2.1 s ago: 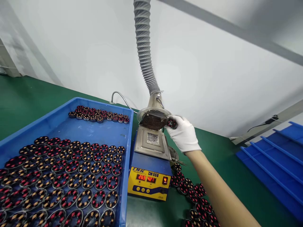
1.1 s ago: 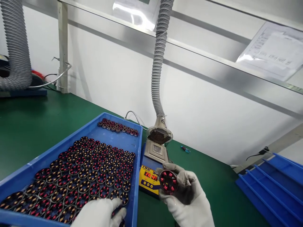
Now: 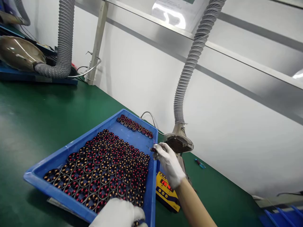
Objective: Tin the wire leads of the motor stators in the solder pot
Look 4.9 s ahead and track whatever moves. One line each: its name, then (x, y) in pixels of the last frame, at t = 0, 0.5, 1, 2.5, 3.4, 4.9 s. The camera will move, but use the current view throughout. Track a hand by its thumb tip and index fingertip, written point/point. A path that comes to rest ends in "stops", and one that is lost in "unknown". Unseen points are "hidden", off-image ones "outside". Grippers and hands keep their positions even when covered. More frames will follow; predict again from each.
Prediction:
motor stator with red and copper windings: (155, 151) (139, 131) hidden hidden hidden hidden
motor stator with red and copper windings: hidden hidden hidden (222, 219) (219, 209) (193, 195)
right hand: (154, 142)/(154, 145) (135, 130)/(136, 129) (177, 163)/(176, 158) outside/(250, 219) (228, 209)/(205, 184) (197, 195)/(188, 180)

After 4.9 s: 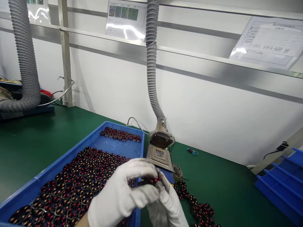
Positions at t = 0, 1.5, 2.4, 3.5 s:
motor stator with red and copper windings: (150, 183) (156, 187) (159, 184) (149, 190)
left hand: (151, 183)/(157, 174) (139, 185)/(147, 174) (142, 165)/(142, 158) (151, 172)/(155, 173)
right hand: (155, 181)/(153, 170) (167, 189)/(154, 173) (154, 187)/(162, 190) (146, 191)/(152, 193)

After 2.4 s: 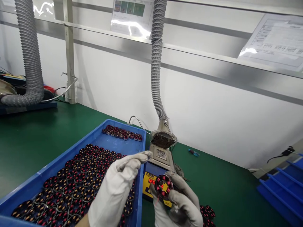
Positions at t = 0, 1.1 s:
motor stator with red and copper windings: (163, 186) (153, 191)
left hand: (148, 166)/(147, 159) (156, 173)/(160, 174)
right hand: (158, 189)/(167, 193) (150, 192)/(157, 196)

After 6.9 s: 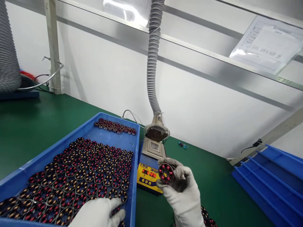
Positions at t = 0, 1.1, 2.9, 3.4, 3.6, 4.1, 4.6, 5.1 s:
motor stator with red and copper windings: (166, 173) (155, 186) hidden hidden hidden hidden hidden hidden
motor stator with red and copper windings: hidden hidden (172, 187) (181, 182) (179, 186) (169, 186) (161, 189) (165, 201)
right hand: (157, 182)/(174, 178) (167, 181)/(146, 183) (168, 183)/(169, 180) (187, 181)/(176, 162) (189, 179)/(171, 164) (190, 184)/(178, 187) (163, 187)/(166, 187) (188, 205)/(169, 198)

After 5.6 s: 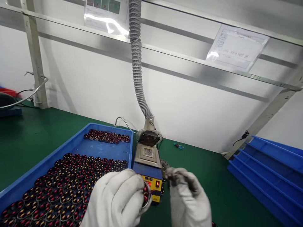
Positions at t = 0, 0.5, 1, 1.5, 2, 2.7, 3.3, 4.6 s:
motor stator with red and copper windings: (144, 196) (141, 184) (143, 186) (137, 189) (137, 185) (142, 181) (139, 188) (137, 188)
left hand: (138, 194)/(139, 193) (140, 184)/(147, 176) (138, 198)/(144, 170) (139, 190)/(145, 184) (128, 184)/(136, 186) (131, 197)/(139, 168) (127, 188)/(136, 179) (127, 177)/(129, 159)
right hand: (176, 178)/(179, 179) (146, 184)/(140, 168) (151, 186)/(143, 173) (140, 188)/(137, 174) (140, 179)/(139, 173) (153, 179)/(142, 173) (149, 185)/(140, 174) (134, 191)/(141, 189)

